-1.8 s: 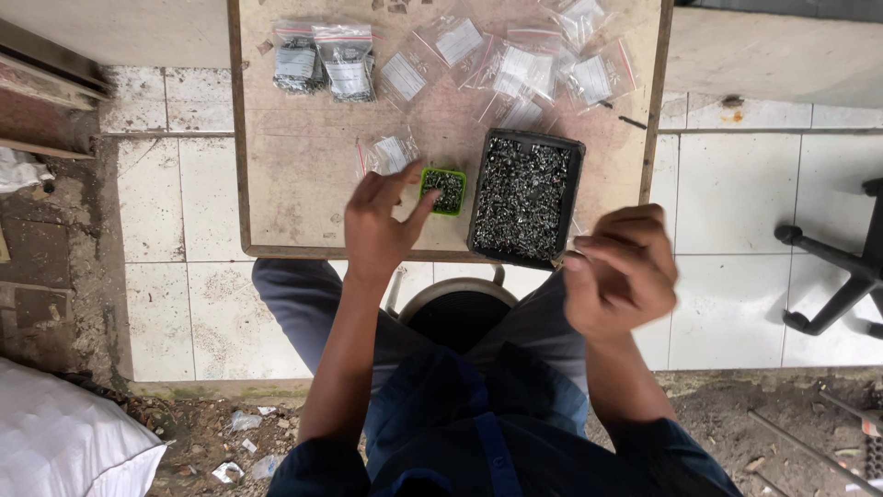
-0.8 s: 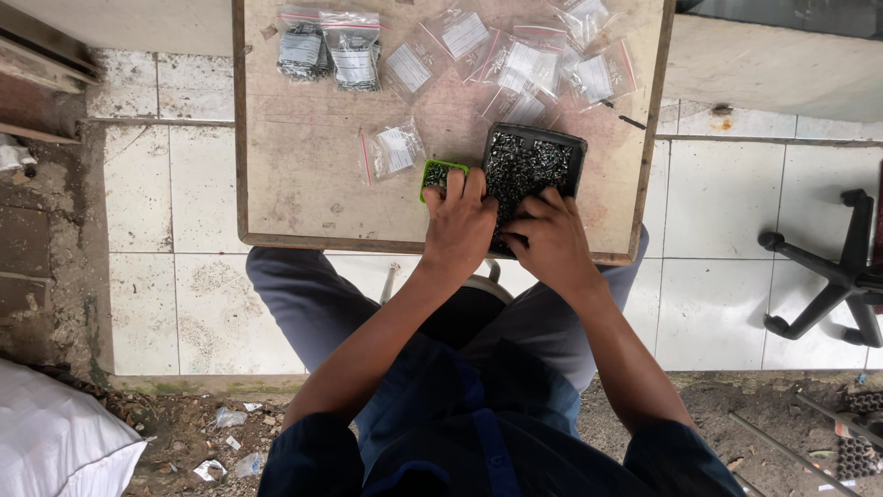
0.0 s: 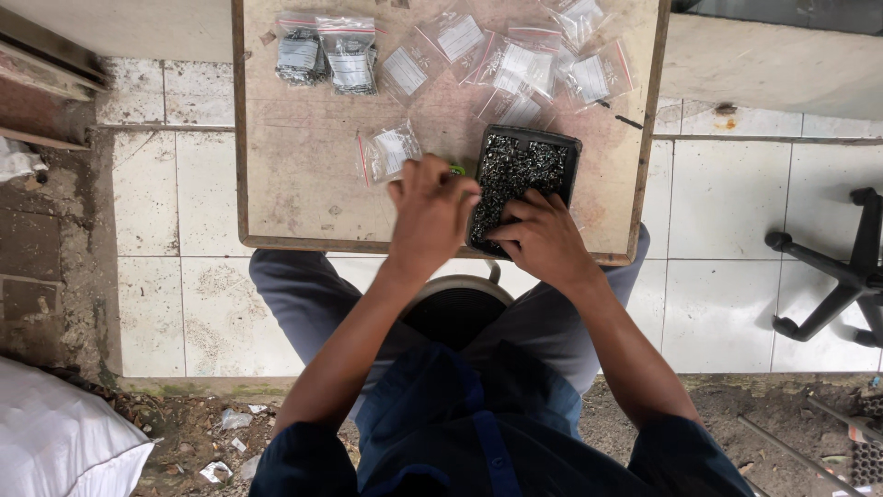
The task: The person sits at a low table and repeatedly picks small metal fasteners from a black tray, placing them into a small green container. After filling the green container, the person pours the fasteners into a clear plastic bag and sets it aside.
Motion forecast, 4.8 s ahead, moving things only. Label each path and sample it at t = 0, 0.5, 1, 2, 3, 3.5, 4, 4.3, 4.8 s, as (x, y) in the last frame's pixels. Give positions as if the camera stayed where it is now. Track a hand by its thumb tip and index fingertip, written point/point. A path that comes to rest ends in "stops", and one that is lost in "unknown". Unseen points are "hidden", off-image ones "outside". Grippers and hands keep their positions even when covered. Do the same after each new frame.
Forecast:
left hand: (477, 199)/(470, 200) (427, 192)/(423, 193) (436, 188)/(433, 190) (410, 186)/(405, 173) (495, 206)/(488, 225) (505, 203)/(488, 205) (416, 177)/(414, 173) (477, 210)/(472, 198) (483, 210)/(472, 222)
right hand: (494, 235)/(496, 241) (493, 227)/(500, 235) (498, 239)/(501, 237) (466, 188)/(461, 175) (524, 215)/(518, 210) (527, 216)/(520, 206) (475, 203)/(474, 190) (510, 195)/(515, 165) (512, 188)/(512, 188)

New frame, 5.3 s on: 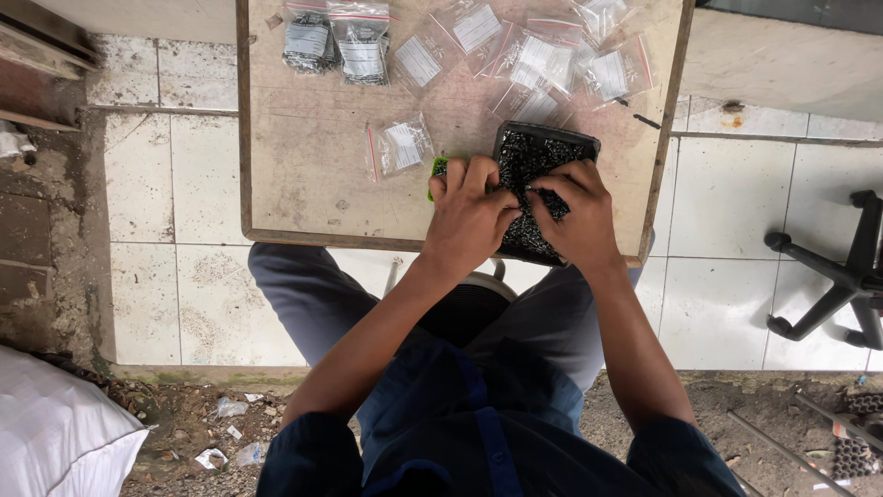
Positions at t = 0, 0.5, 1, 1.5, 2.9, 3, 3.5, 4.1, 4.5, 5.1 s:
clear zip bag with white label: (400, 145) (400, 145) (400, 145) (400, 145) (400, 145) (400, 145) (400, 145) (382, 148) (392, 157) (415, 195)
left hand: (517, 214)/(504, 212) (417, 169)/(412, 160) (494, 209)/(488, 210) (509, 193)/(498, 203) (517, 194)/(503, 197) (513, 180)/(496, 174) (413, 142)/(406, 102) (368, 155)/(361, 153) (393, 193)/(391, 171) (429, 218)/(423, 227)
right hand: (532, 185)/(532, 185) (554, 235)/(565, 221) (528, 192)/(523, 191) (520, 193)/(520, 194) (551, 179)/(548, 180) (562, 191)/(558, 188) (494, 172)/(488, 151) (495, 217)/(484, 204) (463, 229)/(453, 216) (436, 214)/(437, 201)

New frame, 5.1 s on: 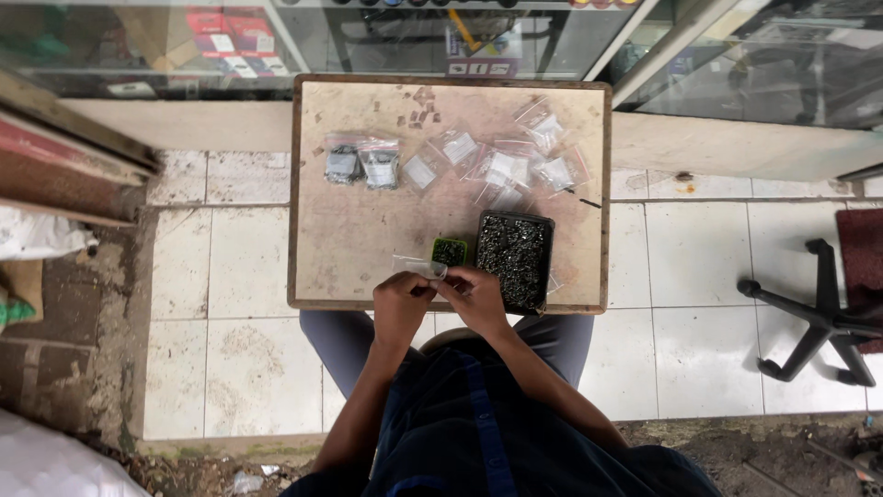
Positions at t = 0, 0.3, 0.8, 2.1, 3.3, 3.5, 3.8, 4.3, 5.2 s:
clear zip bag with white label: (421, 268) (429, 273) (434, 267) (435, 262) (427, 267) (438, 278) (458, 288) (450, 294) (413, 266)
left hand: (432, 283)/(428, 290) (444, 291)/(434, 292) (449, 280)/(438, 282) (447, 276)/(439, 264) (449, 285)/(444, 273) (458, 296)/(461, 291) (445, 316)/(459, 268) (460, 300)/(458, 267) (433, 276)/(411, 253)
right hand: (437, 281)/(437, 272) (441, 279)/(436, 270) (439, 264)/(430, 256) (439, 269)/(433, 257) (447, 275)/(444, 266) (447, 285)/(439, 278) (440, 281)/(444, 290) (454, 281)/(443, 259) (454, 265)/(454, 228)

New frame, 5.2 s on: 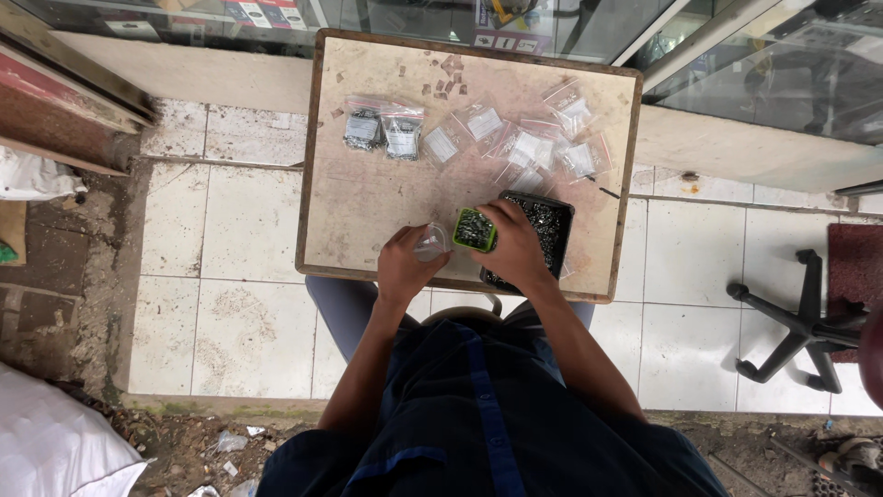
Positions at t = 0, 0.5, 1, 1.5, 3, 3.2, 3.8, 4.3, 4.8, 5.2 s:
small green plastic container: (475, 229) (555, 222) (554, 218) (559, 215) stops
clear zip bag with white label: (432, 242) (515, 230) (518, 227) (523, 227) (529, 222) stops
left hand: (451, 253)/(431, 228) (542, 243)/(523, 210) (547, 242)/(530, 209) (552, 238)/(535, 205) (555, 229)/(540, 200) (557, 229)/(541, 199) (553, 229)/(542, 201) stops
right hand: (472, 244)/(477, 207) (559, 239)/(560, 195) (558, 233)/(557, 192) (568, 231)/(563, 191) (569, 215)/(559, 191) (571, 213)/(557, 191) (571, 214)/(553, 191) (568, 216)/(552, 197) (566, 217)/(554, 201) (570, 216)/(557, 204)

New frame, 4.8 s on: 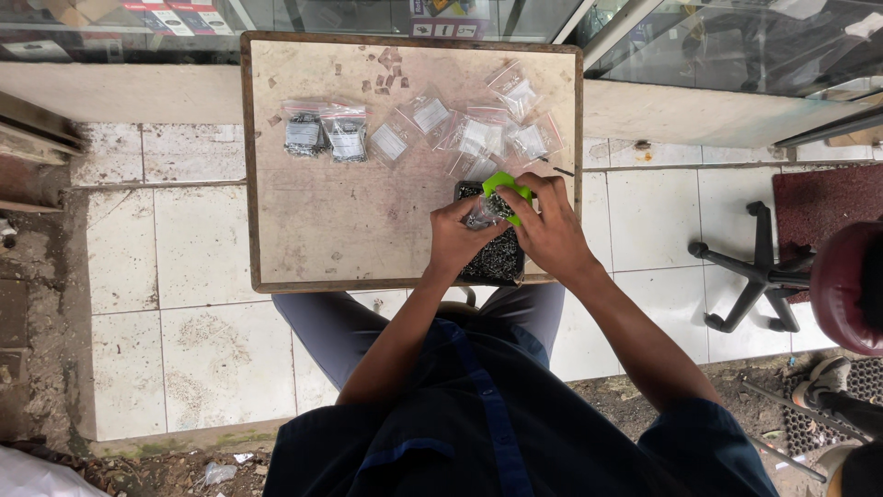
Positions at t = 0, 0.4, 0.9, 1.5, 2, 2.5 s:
small green plastic container: (506, 196) (508, 196) (510, 194) (508, 192) (508, 193) (512, 139)
right hand: (514, 202)/(498, 189) (518, 201)/(502, 191) (519, 203)/(501, 193) (524, 204)/(500, 198) (516, 210)/(501, 202) (502, 166)/(529, 114)

